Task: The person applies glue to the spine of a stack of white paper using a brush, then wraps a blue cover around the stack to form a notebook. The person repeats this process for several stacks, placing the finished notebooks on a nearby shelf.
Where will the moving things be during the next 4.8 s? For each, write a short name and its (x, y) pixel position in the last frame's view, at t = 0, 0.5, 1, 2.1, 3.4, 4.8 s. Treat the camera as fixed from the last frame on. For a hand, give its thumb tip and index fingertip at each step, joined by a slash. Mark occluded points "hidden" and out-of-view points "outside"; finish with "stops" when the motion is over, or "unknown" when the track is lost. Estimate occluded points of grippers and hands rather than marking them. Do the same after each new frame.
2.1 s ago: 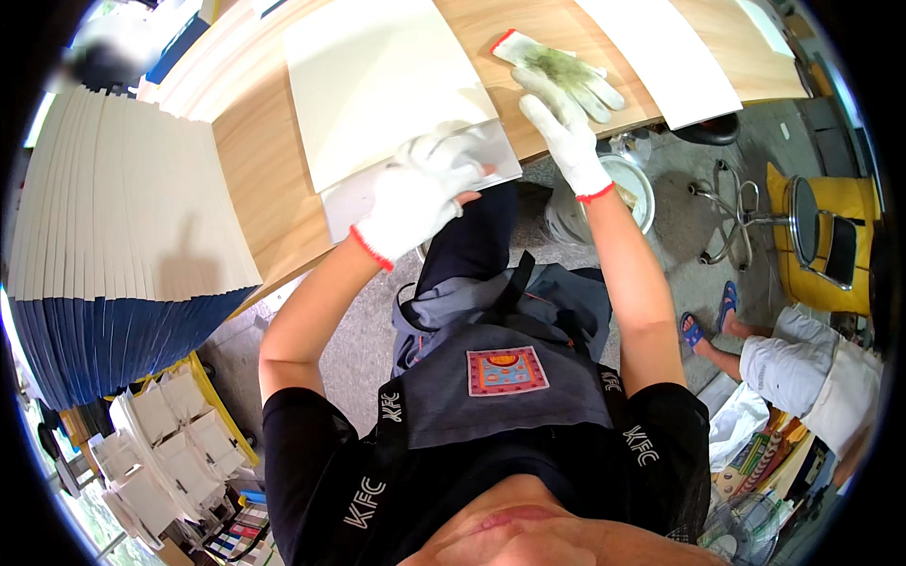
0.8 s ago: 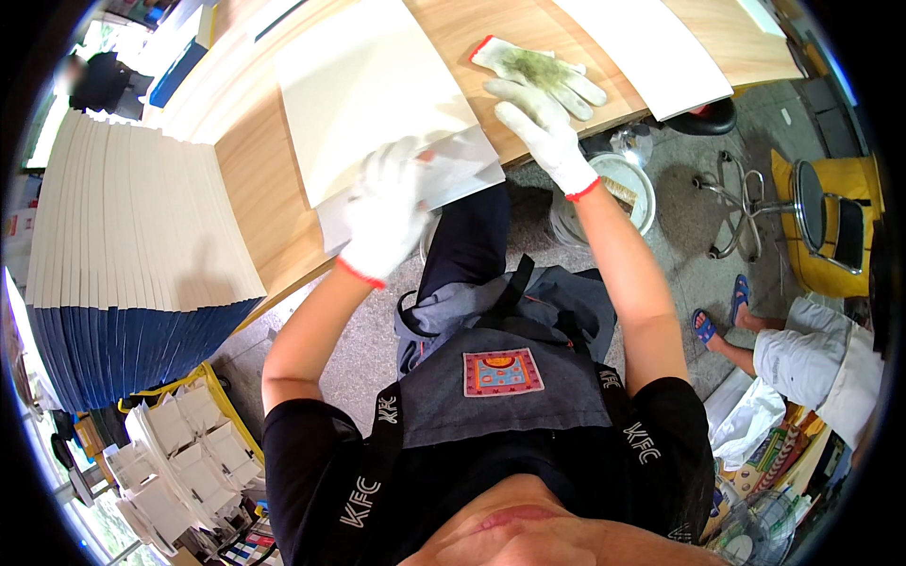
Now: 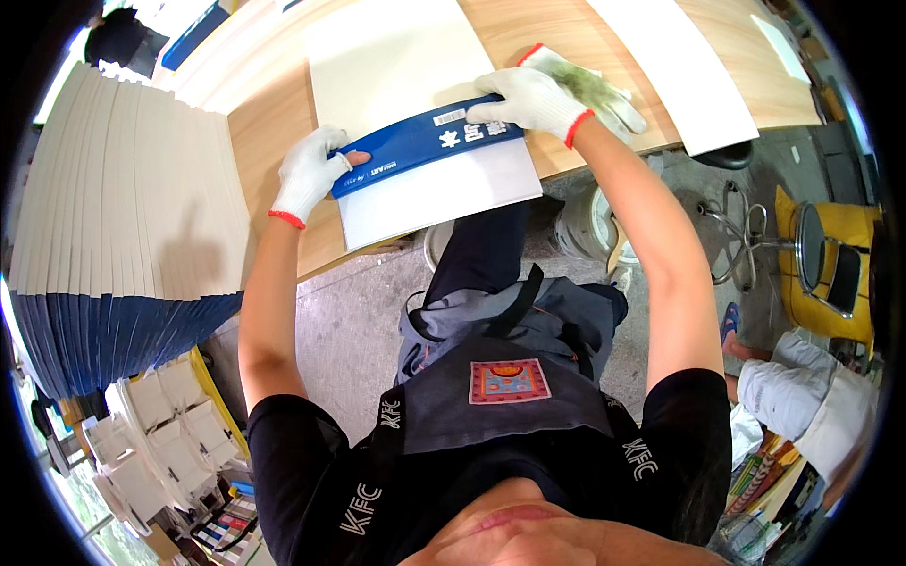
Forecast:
white paper block (first notebook): (401, 79) (401, 79) (401, 79) (401, 79) (401, 79) (222, 1)
blue cover strip (first notebook): (425, 144) (423, 143) (426, 142) (427, 141) (421, 141) (291, 150)
stained white work glove with red cuff: (583, 86) (583, 86) (576, 82) (317, 212) (576, 89) (576, 89)
left hand: (367, 156)/(345, 157) (364, 157)/(360, 116) (360, 157)/(453, 129) (379, 145)/(455, 131) (380, 197)/(381, 167) (122, 287)/(117, 216)
right hand: (470, 116)/(483, 94) (467, 113)/(477, 97) (539, 81)/(534, 57) (337, 205)/(335, 200) (506, 133)/(489, 99) outside

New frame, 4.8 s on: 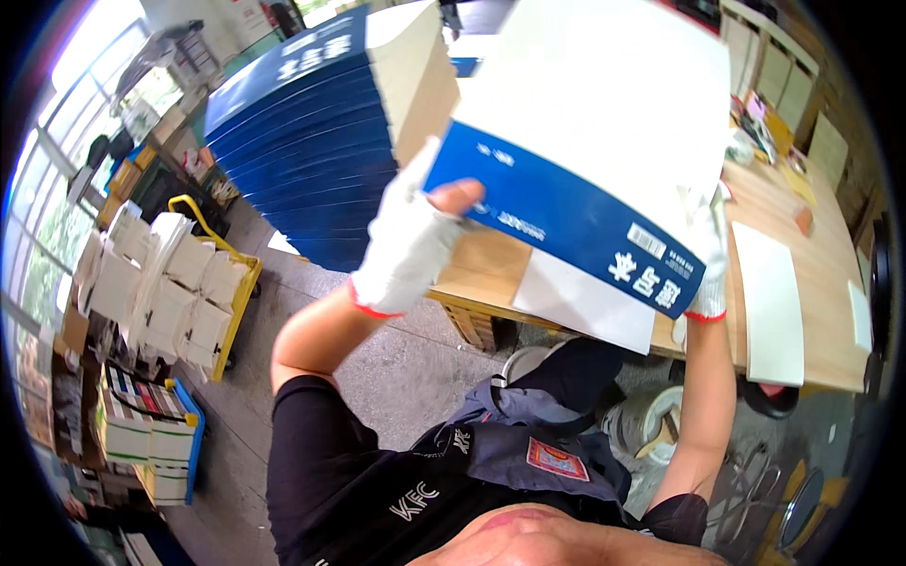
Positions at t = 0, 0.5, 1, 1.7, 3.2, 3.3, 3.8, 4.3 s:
white paper block (first notebook): (602, 120) outside (316, 28) hidden hidden hidden hidden hidden
white paper block (second notebook): (772, 300) (772, 300) (772, 300) (772, 300) (611, 227) stops
blue cover strip (first notebook): (569, 219) (328, 44) (318, 55) hidden hidden hidden hidden hidden
left hand: (470, 179)/(460, 143) (209, 70)/(220, 81) (208, 100)/(210, 93) (718, 305)/(716, 313) (535, 218)/(532, 204) (530, 233)/(519, 214) (520, 293)/(515, 250) (517, 292)/(510, 252)
right hand: (694, 200)/(676, 175) outside (395, 7)/(418, 31) (643, 363)/(632, 377) (653, 267)/(650, 287) (646, 275)/(649, 293) (625, 322)/(658, 295) (621, 322)/(656, 293)

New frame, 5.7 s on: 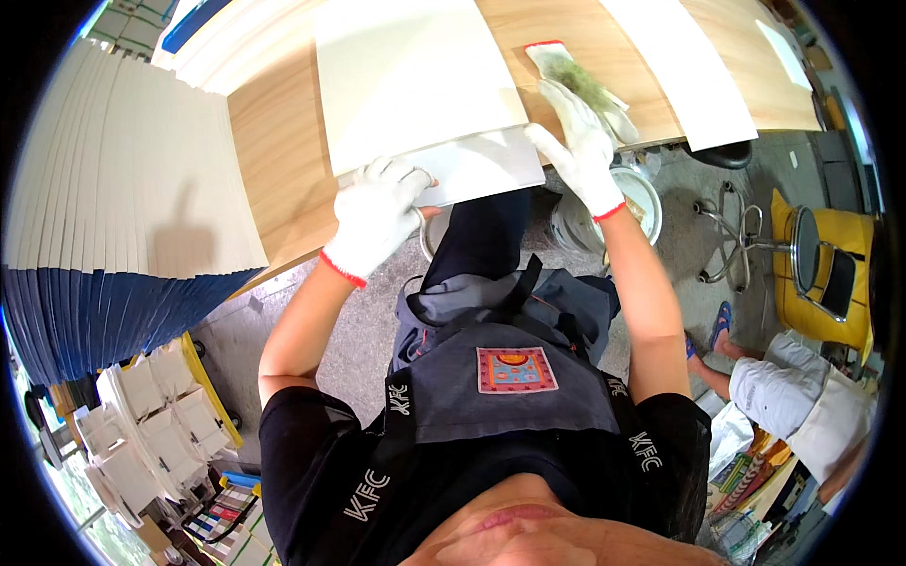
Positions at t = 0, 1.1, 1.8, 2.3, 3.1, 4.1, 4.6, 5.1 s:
blue cover strip (second notebook): (446, 173) (447, 144) (427, 134) (426, 134) (416, 139) (415, 135) (441, 120) (418, 128)
stained white work glove with red cuff: (580, 85) (580, 85) (580, 85) (580, 85) (443, 128) (436, 112) (624, 67) (635, 92)
left hand: (427, 212)/(426, 187) (404, 163)/(399, 146) (374, 139)/(350, 137) (373, 139)/(417, 101) (388, 125)/(450, 114) (409, 129)/(428, 102) (409, 140)/(457, 114) (360, 164)/(370, 161)
right hand: (526, 132)/(545, 87) (504, 112)/(501, 91) (470, 103)/(495, 91) (470, 100)/(486, 92) (474, 149)/(459, 122) (472, 147)/(468, 130) (575, 80)/(572, 45) (517, 130)/(496, 106)

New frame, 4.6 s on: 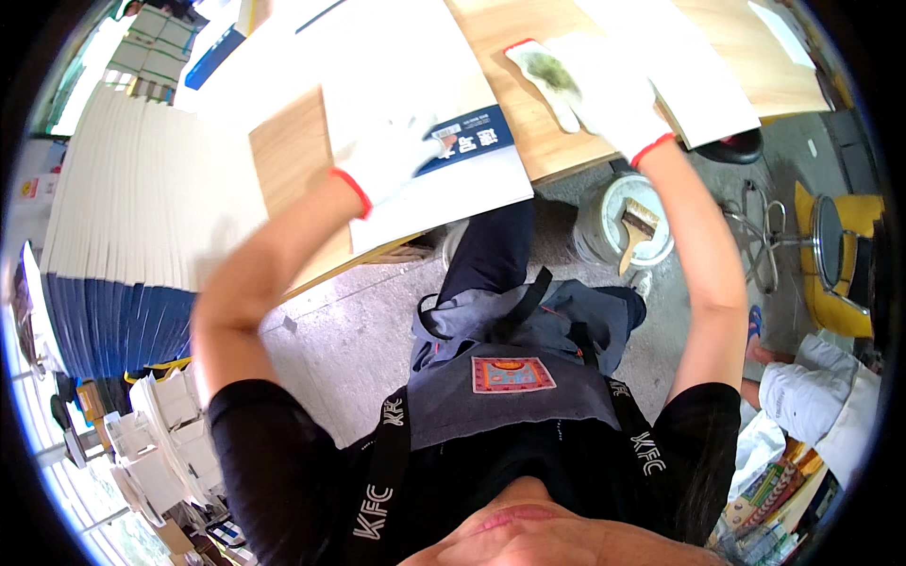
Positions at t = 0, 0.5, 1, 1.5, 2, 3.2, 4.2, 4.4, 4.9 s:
white paper block (second notebook): (403, 78) (403, 78) (378, 80) (294, 104) hidden hidden hidden hidden hidden
white paper block (third notebook): (682, 64) (682, 64) (682, 64) (682, 64) (682, 64) (682, 64) (595, 57) (444, 59) (404, 101)
blue cover strip (second notebook): (439, 146) (418, 155) (416, 131) (381, 161) (43, 237) hidden hidden hidden hidden
left hand: (412, 166)/(454, 139) (368, 191)/(377, 188) (363, 147)/(365, 145) (284, 200)/(278, 180) unknown
right hand: (560, 93)/(552, 59) (511, 149)/(489, 128) (502, 50)/(508, 56) (477, 42)/(459, 36) unknown

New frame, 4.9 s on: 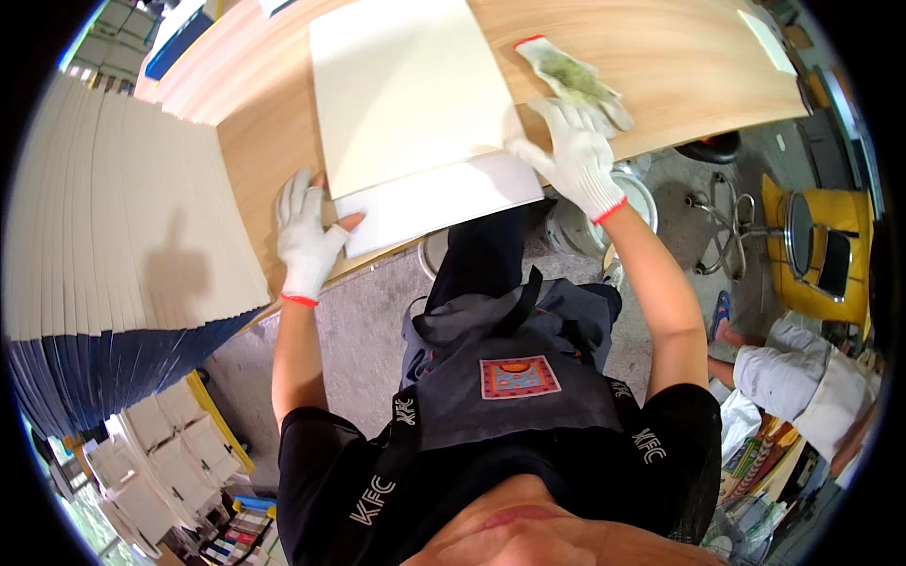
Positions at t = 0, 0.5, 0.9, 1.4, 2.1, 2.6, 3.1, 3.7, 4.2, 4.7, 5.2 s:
blue cover strip (third notebook): (439, 202) (439, 202) (439, 202) (439, 202) (439, 202) (453, 190) (448, 181) (439, 162) (423, 147) stops
left hand: (354, 211)/(321, 176) (365, 216)/(330, 182) (361, 216)/(327, 184) (362, 216)/(328, 182) (357, 215)/(323, 169) (412, 238)/(410, 210) (406, 190)/(394, 190) (398, 168)/(382, 166) (370, 150)/(350, 151) (371, 156)/(350, 146) (369, 150)/(453, 132)
right hand: (512, 148)/(540, 102) (501, 165)/(525, 107) (502, 168)/(526, 110) (500, 170)/(525, 106) (501, 168)/(527, 108) (554, 141)/(546, 117) (550, 140)/(543, 119) (489, 138)/(492, 122) (470, 108)/(487, 99) (469, 112)/(490, 104) (475, 102)/(482, 88)

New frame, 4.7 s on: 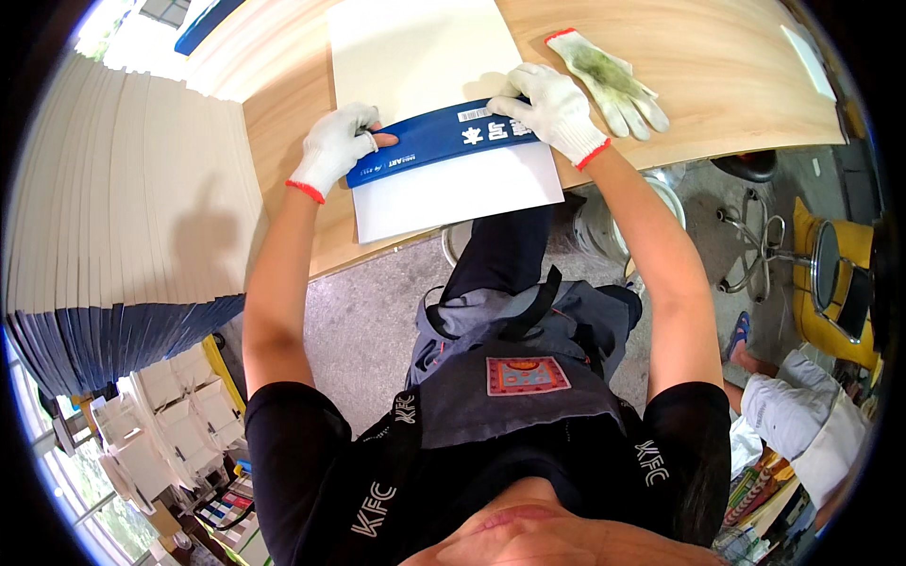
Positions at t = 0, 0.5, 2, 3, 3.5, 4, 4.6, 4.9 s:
white paper block (third notebook): (428, 68) (428, 68) (428, 68) (428, 68) (428, 68) (436, 56) (421, 42) (370, 23)
blue cover strip (third notebook): (442, 139) (435, 140) (432, 141) (429, 131) (429, 131) (426, 115) (423, 112) (419, 128)
stained white work glove with red cuff: (606, 78) (606, 78) (544, 136) (629, 99) stops
left hand: (392, 142)/(371, 131) (389, 137)/(476, 122) (386, 135)/(478, 120) (368, 168)/(356, 129) (347, 167)/(365, 149) (381, 113)/(379, 106) (360, 133)/(362, 129) (355, 137)/(353, 130)
right hand: (493, 103)/(516, 95) (499, 93)/(508, 79) (564, 144)/(553, 123) (523, 133)/(504, 107) (522, 125)/(502, 100) (522, 124)/(503, 99) (505, 12)/(496, 39) (491, 21)/(480, 16)

